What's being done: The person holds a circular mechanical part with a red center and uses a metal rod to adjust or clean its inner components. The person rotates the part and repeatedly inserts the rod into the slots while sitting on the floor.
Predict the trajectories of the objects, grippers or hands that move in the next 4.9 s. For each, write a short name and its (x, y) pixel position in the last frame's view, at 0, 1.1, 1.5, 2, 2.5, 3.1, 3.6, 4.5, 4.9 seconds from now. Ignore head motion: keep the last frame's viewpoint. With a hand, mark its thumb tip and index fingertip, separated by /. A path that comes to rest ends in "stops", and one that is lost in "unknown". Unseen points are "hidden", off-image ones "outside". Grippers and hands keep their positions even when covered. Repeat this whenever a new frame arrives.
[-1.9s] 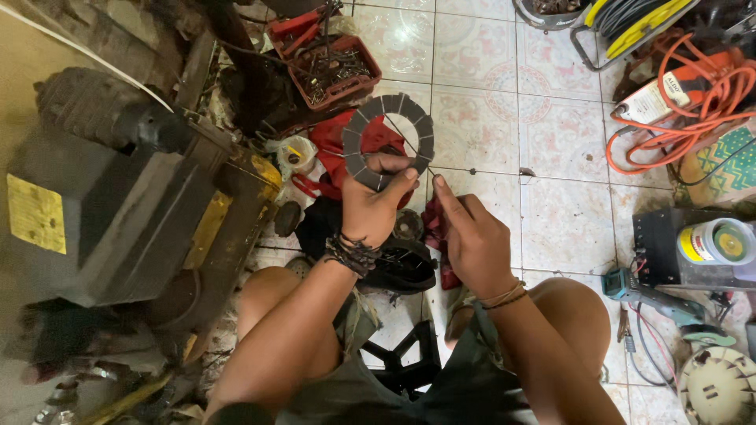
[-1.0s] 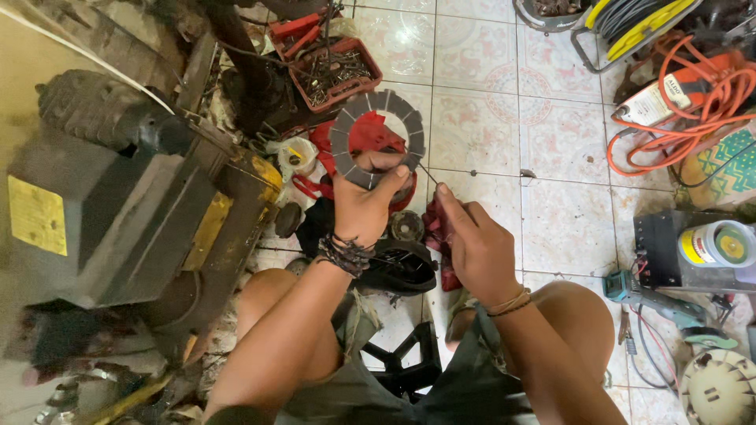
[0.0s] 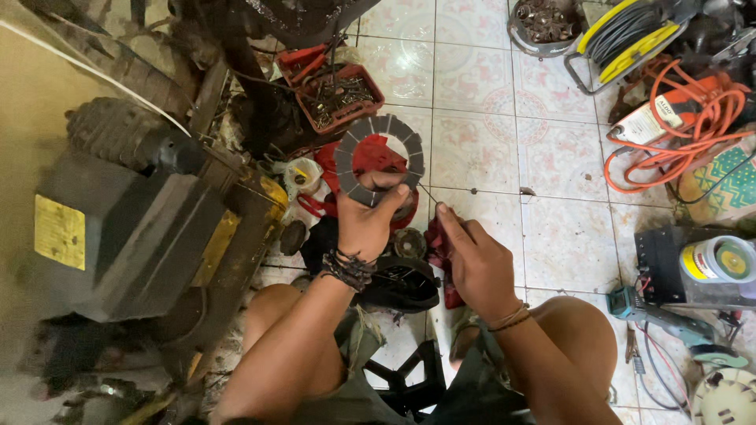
dark grooved clutch plate ring: (379, 161) (394, 166) (387, 163) (383, 160) (391, 164) (397, 168) (380, 160) (391, 164) (375, 154)
left hand: (402, 187)/(398, 180) (418, 193)/(414, 185) (411, 189)/(408, 182) (406, 186)/(403, 180) (415, 189)/(411, 182) (418, 192)/(414, 186) (403, 186)/(399, 178) (414, 190)/(409, 182) (397, 178)/(393, 171)

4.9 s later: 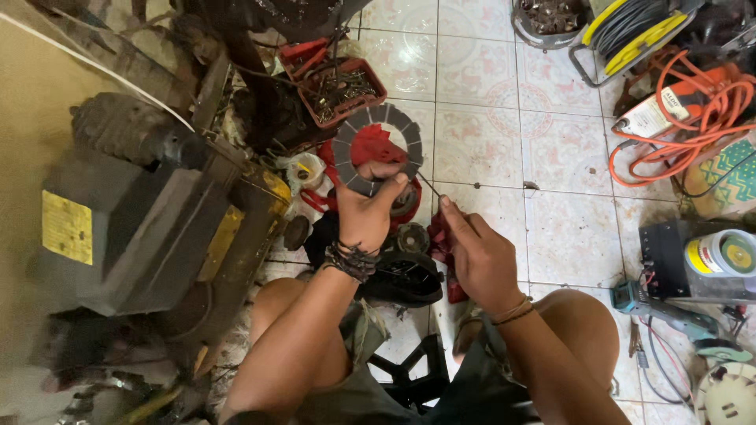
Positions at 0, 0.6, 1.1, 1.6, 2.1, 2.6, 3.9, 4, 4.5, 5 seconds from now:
dark grooved clutch plate ring: (378, 150) (361, 139) (392, 156) (382, 147) (372, 145) (375, 148) (405, 166) (394, 163) (391, 161) (376, 153)
left hand: (400, 174)/(396, 167) (388, 164)/(382, 157) (404, 176)/(405, 174) (404, 173)/(404, 169) (397, 169)/(393, 163) (398, 171)/(395, 167) (426, 190)/(422, 183) (417, 186)/(414, 179) (415, 184)/(411, 178) (398, 177)/(396, 170)
right hand: (463, 230)/(442, 199) (477, 234)/(459, 201) (476, 235)/(460, 206) (472, 235)/(454, 201) (466, 237)/(444, 202) (465, 236)/(444, 202) (464, 225)/(442, 194) (464, 228)/(443, 196) (465, 227)/(444, 194) (462, 231)/(439, 199)

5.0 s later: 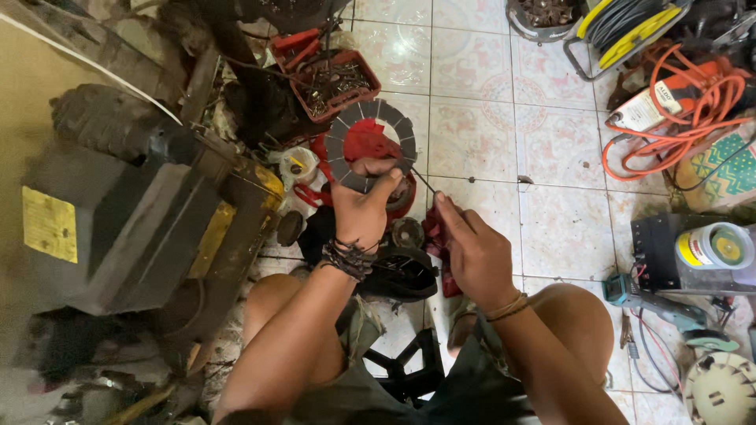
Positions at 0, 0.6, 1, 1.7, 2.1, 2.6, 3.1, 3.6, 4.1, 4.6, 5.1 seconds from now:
dark grooved clutch plate ring: (371, 146) (370, 146) (375, 148) (387, 153) (382, 150) (382, 152) (370, 146) (388, 154) (366, 145) (377, 147) (380, 152)
left hand: (393, 171)/(391, 164) (393, 169)/(391, 163) (396, 170)/(393, 164) (407, 179)/(403, 173) (404, 177)/(401, 170) (405, 178)/(401, 171) (394, 169)/(389, 165) (409, 177)/(405, 171) (391, 169)/(386, 164) (401, 166)/(395, 160) (404, 177)/(401, 171)

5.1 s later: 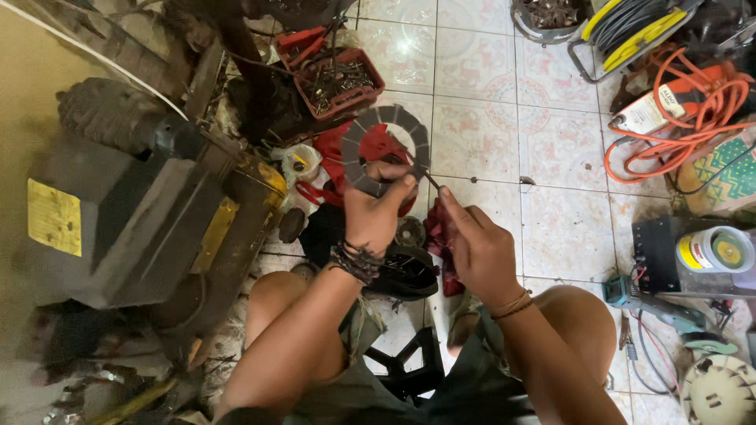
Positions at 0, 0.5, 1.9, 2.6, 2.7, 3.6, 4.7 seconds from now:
dark grooved clutch plate ring: (385, 151) (367, 142) (401, 157) (384, 138) (384, 139) (379, 138) (375, 142)
thin metal rod file: (430, 177) (429, 179) (452, 185) (443, 179) (443, 180) (438, 182) (433, 182)
left hand: (408, 176)/(406, 170) (394, 166)/(390, 161) (403, 169)/(408, 166) (408, 167)/(407, 160) (408, 166)/(405, 159) (405, 164)/(401, 157) (397, 164)/(394, 158)
right hand: (467, 227)/(443, 191) (463, 226)/(441, 191) (486, 230)/(468, 202) (475, 227)/(457, 193) (476, 229)/(458, 193) (474, 230)/(451, 196) (470, 230)/(448, 195)

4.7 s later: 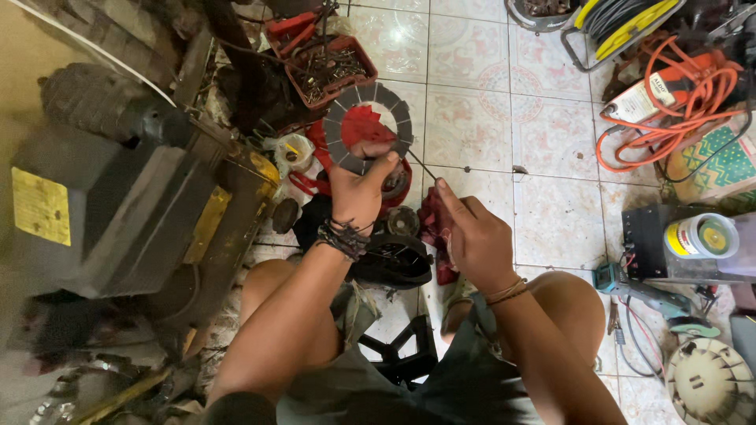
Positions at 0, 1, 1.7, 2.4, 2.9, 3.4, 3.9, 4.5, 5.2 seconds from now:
dark grooved clutch plate ring: (367, 129) (340, 111) (351, 116) (360, 124) (389, 139) (332, 115) (359, 120) (379, 131) (366, 123)
left hand: (390, 151)/(386, 145) (373, 139)/(364, 132) (375, 143)/(372, 135) (384, 149)/(379, 142) (413, 163)/(407, 157) (360, 137)/(356, 133) (383, 146)/(379, 143) (390, 150)/(395, 153) (393, 150)/(388, 144)

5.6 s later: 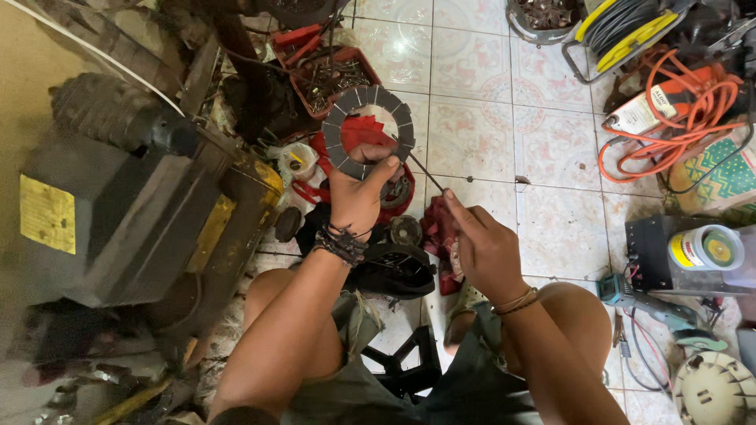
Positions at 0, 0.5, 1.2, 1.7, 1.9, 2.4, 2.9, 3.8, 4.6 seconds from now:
dark grooved clutch plate ring: (369, 132) (377, 141) (386, 149) (356, 129) (358, 130) (361, 130) (367, 138) (340, 118) (383, 139)
left hand: (395, 158)/(389, 149) (400, 161)/(395, 154) (411, 171)/(406, 165) (383, 152)/(379, 145) (387, 154)/(381, 146) (387, 151)/(385, 148) (389, 158)/(386, 153) (369, 142)/(366, 136) (395, 158)/(397, 160)
right hand: (468, 226)/(448, 193) (468, 228)/(450, 193) (469, 225)/(448, 190) (477, 228)/(455, 195) (474, 228)/(452, 195) (473, 226)/(450, 193) (473, 227)/(449, 195) (484, 228)/(460, 192) (476, 221)/(456, 192)

